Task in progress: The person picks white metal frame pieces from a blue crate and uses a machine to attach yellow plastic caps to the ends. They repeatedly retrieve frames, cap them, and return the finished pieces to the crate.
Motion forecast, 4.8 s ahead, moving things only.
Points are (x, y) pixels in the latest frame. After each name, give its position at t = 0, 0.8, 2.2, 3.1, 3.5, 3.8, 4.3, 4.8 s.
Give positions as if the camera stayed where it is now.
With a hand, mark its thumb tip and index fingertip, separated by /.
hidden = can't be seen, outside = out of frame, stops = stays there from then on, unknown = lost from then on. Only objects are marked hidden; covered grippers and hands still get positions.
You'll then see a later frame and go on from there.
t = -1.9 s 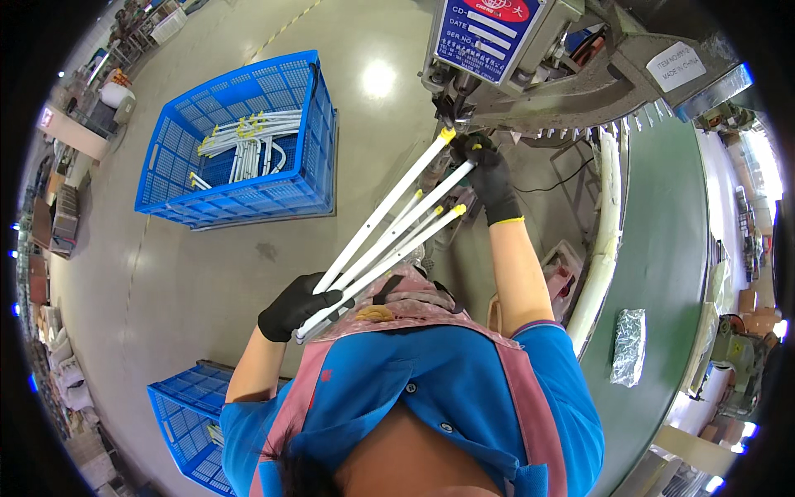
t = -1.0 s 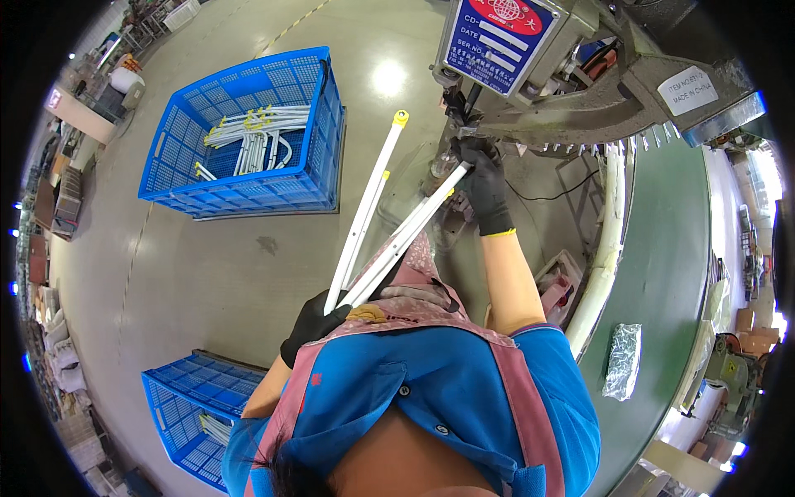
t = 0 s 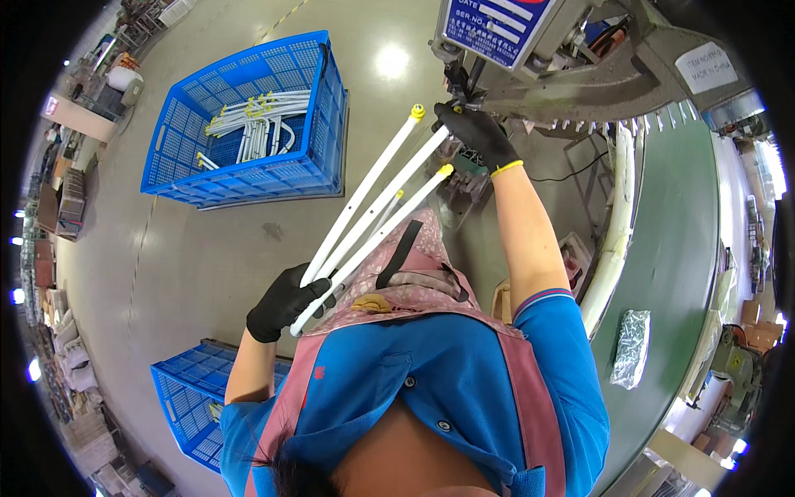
bunch of white U-shaped metal frames with yellow caps: (369, 221) (376, 226) (353, 218) (354, 229) (332, 230) (251, 250) (174, 352) outside
left hand: (328, 284)/(332, 279) (335, 302)/(342, 287) (326, 283)/(331, 269) (331, 296)/(336, 270) (321, 301)/(322, 281) (263, 303)/(261, 276) (146, 377)/(141, 333) outside
right hand: (439, 112)/(441, 119) (457, 172)/(454, 170) (450, 119)/(453, 117) (466, 199)/(463, 197) (437, 217)/(433, 221) (405, 230)/(400, 235) (264, 322)/(253, 320) (264, 439)/(260, 439)

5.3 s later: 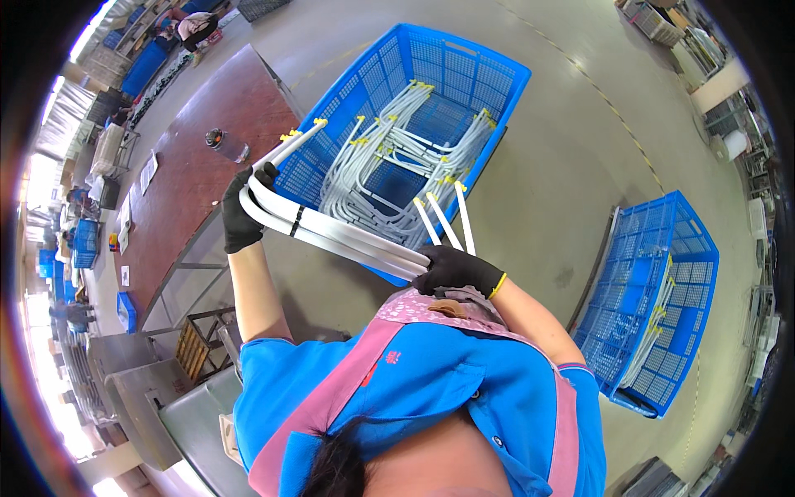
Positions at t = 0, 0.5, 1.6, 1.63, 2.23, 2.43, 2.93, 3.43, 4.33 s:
bunch of white U-shaped metal frames with yellow caps: (333, 230) (365, 217) hidden hidden hidden hidden hidden hidden hidden
bunch of white U-shaped metal frames with yellow caps: hidden hidden hidden hidden (607, 339) (607, 339) (586, 335) (627, 343) (679, 450)
left hand: (244, 171)/(269, 165) (277, 194)/(272, 194) (591, 326)/(595, 318) (595, 325)/(600, 318) (614, 342)/(614, 338) (595, 353)/(593, 345) (567, 362)/(579, 346) (611, 361)/(612, 357) (665, 416)/(661, 422)
right hand: (416, 287)/(415, 271) (408, 289)/(410, 269) (557, 402)/(549, 400) (559, 401)/(551, 399) (593, 396)/(584, 407) (590, 396)/(584, 409) (597, 395)/(589, 407) (590, 391)/(582, 403) (662, 487)/(680, 459)

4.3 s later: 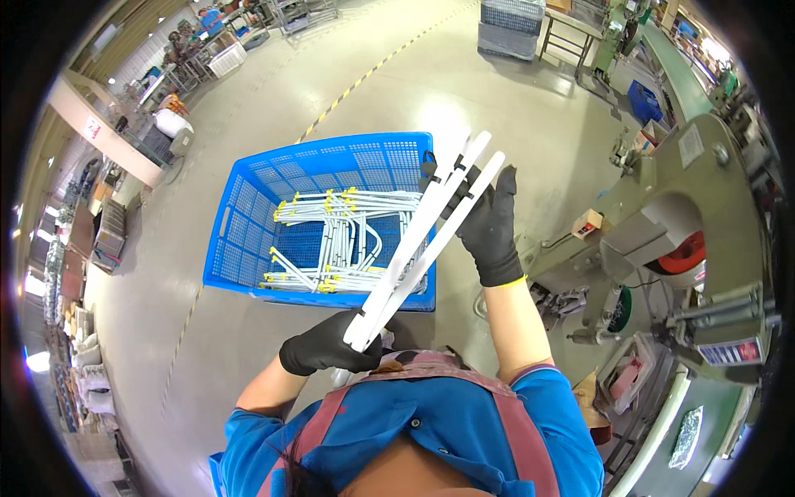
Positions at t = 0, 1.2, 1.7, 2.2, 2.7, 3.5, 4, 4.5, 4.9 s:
bunch of white U-shaped metal frames with yellow caps: (420, 246) (439, 459) (514, 430) (566, 424) (561, 405) (550, 413) (550, 410) (561, 416) (561, 416)
left hand: (373, 365)/(394, 327) (413, 454)/(438, 449) (480, 472)/(480, 461) (505, 463)/(505, 441) (500, 444)/(497, 423) (508, 451)/(507, 438) (510, 453)/(506, 439) stops
right hand: (517, 166)/(448, 153) (410, 492)/(396, 486) (571, 404)/(582, 383) (621, 336)/(624, 322) (619, 323)/(621, 310) (604, 326)/(604, 311) (603, 320)/(601, 312) (620, 321)/(618, 307) (619, 318)/(618, 302)

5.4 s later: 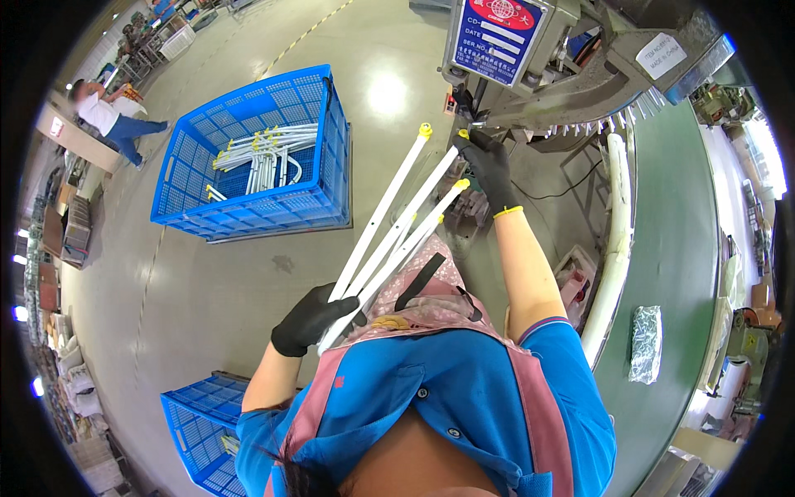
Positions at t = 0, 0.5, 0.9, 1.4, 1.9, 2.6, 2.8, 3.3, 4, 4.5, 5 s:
bunch of white U-shaped metal frames with yellow caps: (391, 236) (393, 241) (397, 239) (391, 230) (381, 231) (384, 233) (387, 234) (331, 218) (280, 222) (254, 247) (312, 220)
left hand: (356, 302)/(361, 302) (357, 304)/(361, 302) (359, 312)/(365, 302) (356, 303)/(360, 290) (357, 295)/(362, 289) (361, 304)/(363, 297) (365, 306)/(367, 299) (332, 271)/(336, 252) (184, 260)/(198, 198) (165, 329)/(177, 287) (270, 239)/(276, 228)
right hand: (458, 142)/(460, 135) (457, 163)/(457, 160) (466, 190)/(464, 184) (464, 145)/(466, 136) (455, 135)/(454, 136) (447, 149)/(450, 152) (464, 171)/(462, 167) (439, 227)/(430, 240) (420, 216)/(349, 221) (378, 154)/(339, 150) (265, 263)/(258, 272)

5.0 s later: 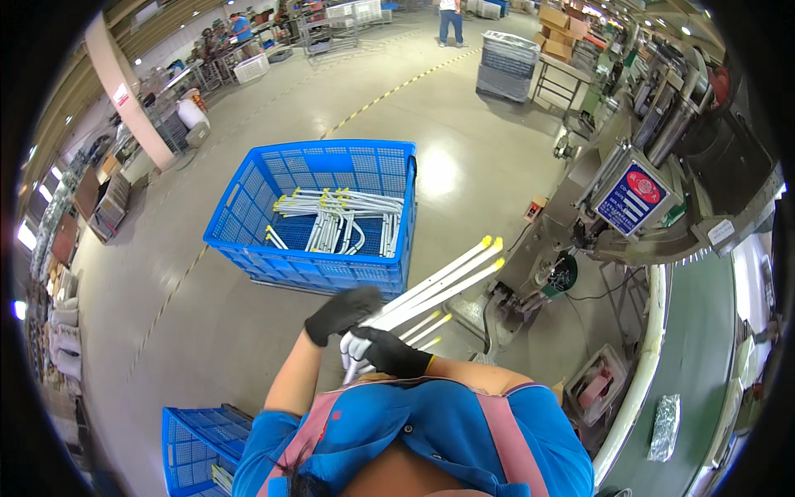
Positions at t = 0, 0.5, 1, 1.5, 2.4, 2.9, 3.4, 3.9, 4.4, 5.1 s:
bunch of white U-shaped metal frames with yellow caps: (416, 302) (455, 302) (478, 328) (487, 319) (486, 316) (481, 313) (478, 323) (475, 329) (482, 328) (497, 324)
left hand: (374, 312)/(377, 302) (411, 341)/(419, 333) (422, 363)/(429, 353) (442, 343)/(440, 344) (439, 342)/(440, 343) (436, 333)/(432, 340) (440, 343)/(441, 346) (440, 360)/(440, 354) (447, 367)/(447, 361) (455, 375)/(455, 365)
right hand: (359, 332)/(350, 339) (463, 347)/(450, 337) (547, 289)/(554, 278) (562, 260)/(567, 254) (560, 259)/(566, 255) (559, 258)/(563, 258) (556, 261)/(560, 258) (543, 273)/(546, 271) (545, 269)/(545, 266) (555, 261)/(556, 253)

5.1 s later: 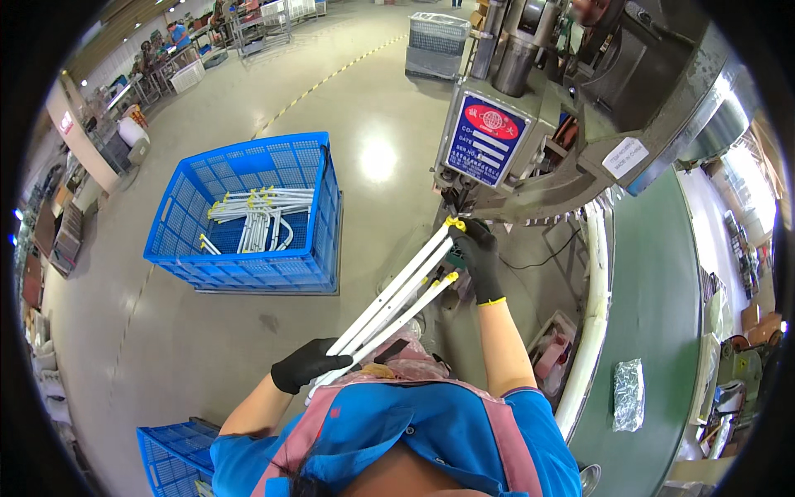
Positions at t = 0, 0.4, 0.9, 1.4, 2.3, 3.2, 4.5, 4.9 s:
bunch of white U-shaped metal frames with yellow caps: (391, 304) (391, 297) (387, 306) (372, 308) (384, 306) (365, 310) (360, 305) (360, 300)
left hand: (350, 360)/(355, 350) (349, 354)/(356, 347) (348, 360)/(353, 353) (335, 356)/(341, 352) (339, 371)/(347, 354) (338, 359)/(343, 354) (334, 365)/(337, 350) (332, 363)/(336, 341)
right hand: (453, 231)/(455, 223) (446, 225)/(447, 219) (443, 218)/(441, 218) (437, 225)/(435, 229) (454, 254)/(455, 247) (446, 228)/(451, 222) (470, 310)/(472, 310) (457, 319)/(457, 322)

